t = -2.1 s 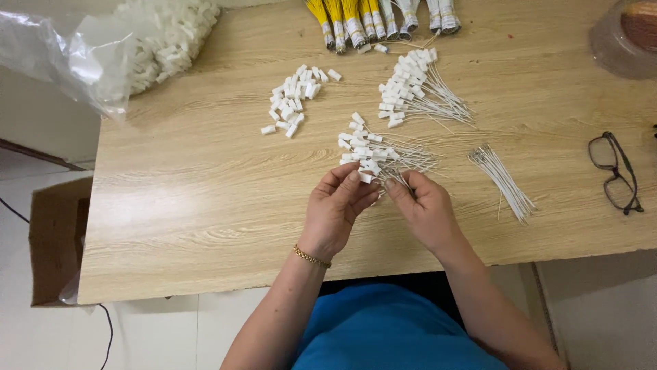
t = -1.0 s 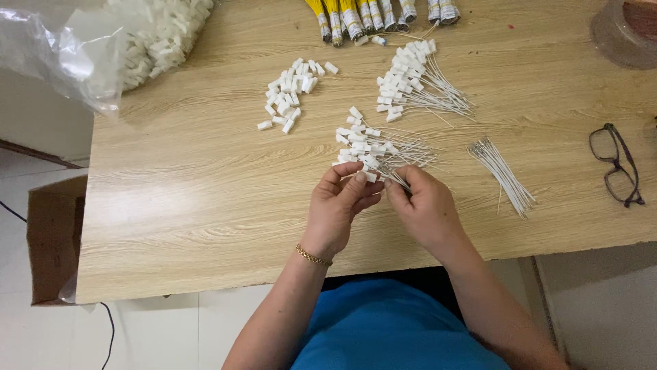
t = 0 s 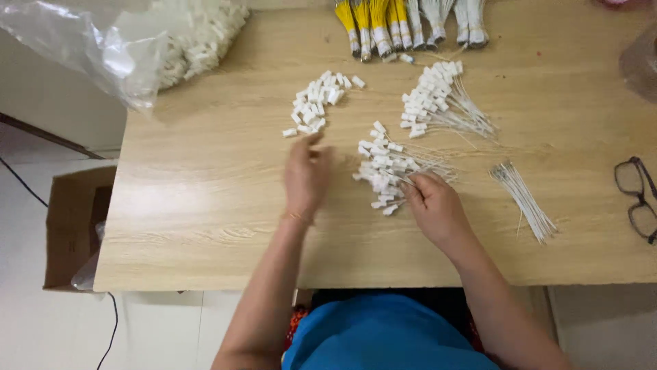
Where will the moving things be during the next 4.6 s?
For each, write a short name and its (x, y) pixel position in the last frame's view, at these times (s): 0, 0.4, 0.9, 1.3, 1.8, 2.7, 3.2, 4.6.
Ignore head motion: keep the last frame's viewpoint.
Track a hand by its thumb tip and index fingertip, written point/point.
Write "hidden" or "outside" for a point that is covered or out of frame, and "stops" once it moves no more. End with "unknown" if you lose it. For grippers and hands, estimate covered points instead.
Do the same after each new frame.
small bunch of white wires: (409, 182) (430, 167) (412, 195) (413, 201) (412, 200) (423, 202) (427, 220) (393, 227)
white plastic connector housing: (289, 133) (331, 158) (395, 199) hidden hidden hidden (390, 214) (362, 222)
left hand: (329, 152)/(319, 135) (291, 140)/(294, 136) (397, 203)/(398, 191) (391, 200)/(393, 198) (391, 201)/(393, 197) (389, 200)/(391, 199) (380, 206)/(382, 194) (352, 209)/(355, 212)
right hand: (405, 186)/(404, 186) (428, 170)/(423, 172) (411, 199)/(407, 201) (402, 202)/(400, 200) (403, 200)/(401, 205) (406, 199)/(406, 201) (411, 221)/(414, 217) (384, 231)/(386, 226)

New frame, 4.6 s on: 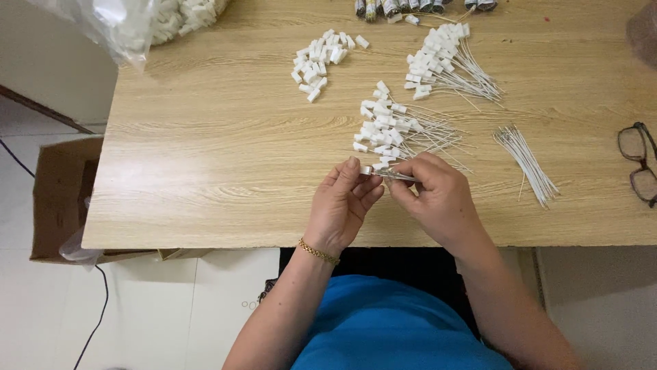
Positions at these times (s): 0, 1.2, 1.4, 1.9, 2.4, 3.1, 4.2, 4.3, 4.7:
small bunch of white wires: (397, 176) (403, 175) (401, 173) (406, 146) (433, 121) (413, 150) (405, 159) (408, 158) (402, 144)
white plastic connector housing: (366, 170) (380, 168) (382, 169) hidden hidden hidden hidden hidden hidden
white plastic connector housing: (313, 96) (313, 96) (313, 96) (313, 96) (319, 95) hidden (386, 155) (385, 153) (386, 138)
left hand: (354, 162)/(358, 166) (371, 159)/(369, 167) (378, 160)/(376, 166) (336, 111)/(319, 98) (323, 100)/(321, 87) (384, 147)/(386, 150) (379, 147)/(379, 140) (376, 144)/(377, 138) (381, 136)/(381, 132)
right hand: (388, 181)/(391, 175) (396, 176)/(397, 173) (398, 176)/(398, 173) (406, 144)/(403, 146) (430, 126)/(426, 120) (405, 149)/(400, 157) (392, 163)/(398, 159) (396, 159)/(401, 156) (401, 150)/(402, 148)

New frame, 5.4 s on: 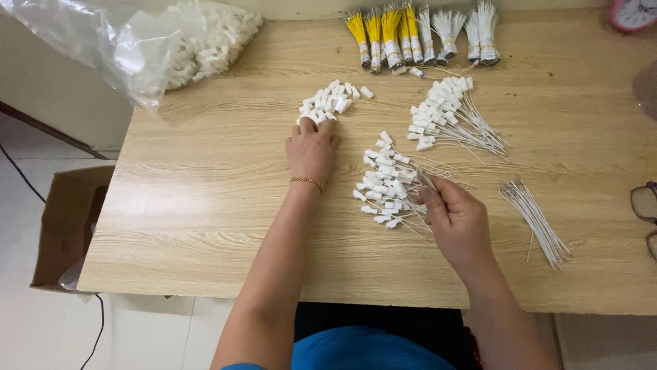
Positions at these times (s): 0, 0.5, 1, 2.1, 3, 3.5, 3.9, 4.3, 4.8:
small bunch of white wires: (427, 182) (410, 203) (416, 207) (419, 213) (409, 198) (422, 184) (416, 194) (417, 207) (418, 211)
white plastic connector housing: (343, 158) (354, 175) hidden (394, 202) (385, 190) hidden hidden hidden hidden
left hand: (335, 137)/(330, 129) (357, 181)/(361, 168) (390, 201)/(392, 194) (383, 195)/(384, 186) (391, 189)/(388, 183) (323, 136)/(305, 127) (345, 165)/(346, 155) (401, 202)/(400, 195) (405, 205)/(402, 204)
right hand: (425, 191)/(419, 182) (405, 209)/(404, 204) (410, 206)/(404, 210) (405, 213)/(408, 212) (405, 199)/(403, 201) (420, 188)/(415, 183) (414, 200)/(415, 197) (413, 212)/(413, 207) (412, 214)/(413, 214)

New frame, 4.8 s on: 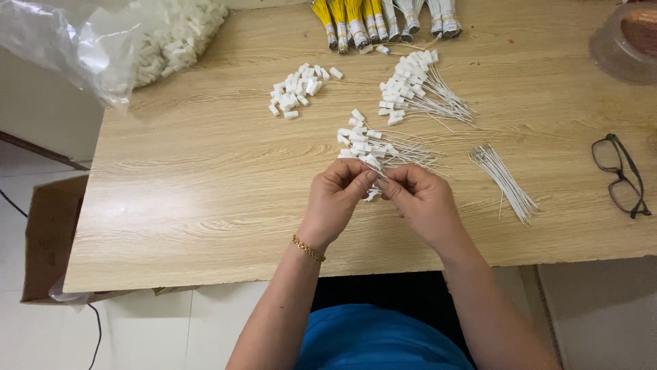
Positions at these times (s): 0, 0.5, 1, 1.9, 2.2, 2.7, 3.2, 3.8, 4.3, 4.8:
small bunch of white wires: (386, 178) (398, 174) (402, 181) (397, 180) (394, 180) (391, 182) (392, 177) (391, 158) (397, 157) (405, 172)
white plastic connector housing: (273, 109) (273, 109) (273, 109) (273, 109) (273, 109) (273, 109) (273, 109) (271, 111) (267, 114) (357, 162)
left hand: (374, 174)/(372, 173) (368, 174)/(364, 162) (358, 174)/(352, 157) (362, 174)/(360, 157) (361, 170)/(364, 156) (363, 169)/(363, 161) (365, 170)/(365, 163) (277, 117)/(268, 108) (269, 118)/(267, 113) (358, 164)/(358, 155)
right hand: (381, 181)/(382, 181) (382, 177)/(384, 174) (387, 182)/(388, 179) (388, 180)/(389, 179) (387, 177)/(390, 177) (383, 179)/(385, 179) (383, 176)/(384, 178) (397, 153)/(391, 156) (390, 163)/(391, 162) (391, 174)/(389, 172)

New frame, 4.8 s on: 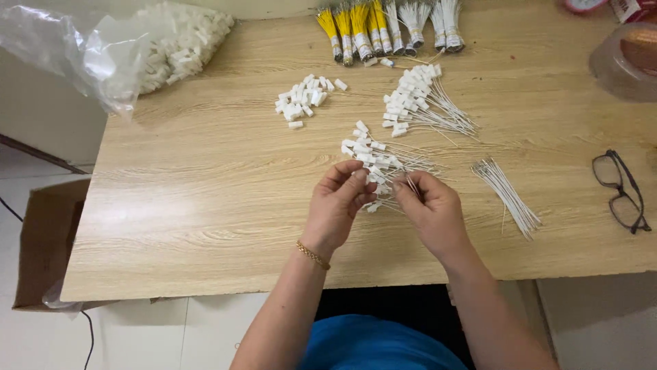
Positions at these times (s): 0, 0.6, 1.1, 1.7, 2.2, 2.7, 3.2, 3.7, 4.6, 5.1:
small bunch of white wires: (410, 184) (408, 191) (405, 191) (405, 196) (401, 194) (393, 190) (402, 184) (405, 191) stops
white plastic connector housing: (361, 174) (367, 179) (370, 185) (375, 190) (377, 190) (376, 184) (368, 178) (366, 178) (374, 182) (371, 180)
left hand: (362, 175)/(362, 166) (363, 179)/(364, 165) (363, 184)/(370, 176) (363, 185)/(371, 183) (367, 184)/(373, 184) (368, 180)/(372, 181) (361, 175)/(367, 174) stops
right hand: (395, 186)/(393, 184) (393, 186)/(393, 186) (393, 191)/(390, 198) (390, 196)/(394, 199) (392, 194)/(390, 194) (387, 190)/(388, 191) (396, 186)/(395, 186) (395, 189)/(393, 194) stops

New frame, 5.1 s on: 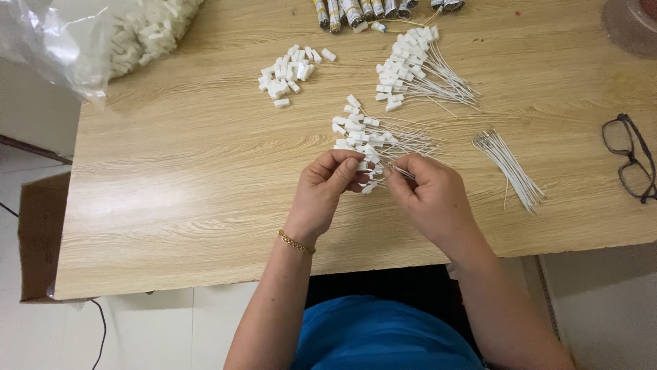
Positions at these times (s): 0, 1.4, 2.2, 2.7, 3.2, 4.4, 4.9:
small bunch of white wires: (401, 172) (392, 159) (396, 129) (392, 157) (398, 180) (392, 188) (389, 187)
white plastic connector housing: (281, 103) (281, 103) (304, 123) (320, 137) (364, 182) (357, 182) (357, 181)
left hand: (354, 159)/(361, 157) (359, 152)/(365, 152) (282, 107)/(280, 94) (315, 139)/(318, 131) (351, 169)/(367, 171) (344, 165)/(358, 173) (345, 166)/(358, 172)
right hand: (389, 172)/(390, 176) (379, 156)/(382, 157) (394, 126)/(389, 131) (386, 158)/(386, 160) (382, 181)/(382, 174) (381, 191)/(383, 189) (381, 186)/(378, 186)

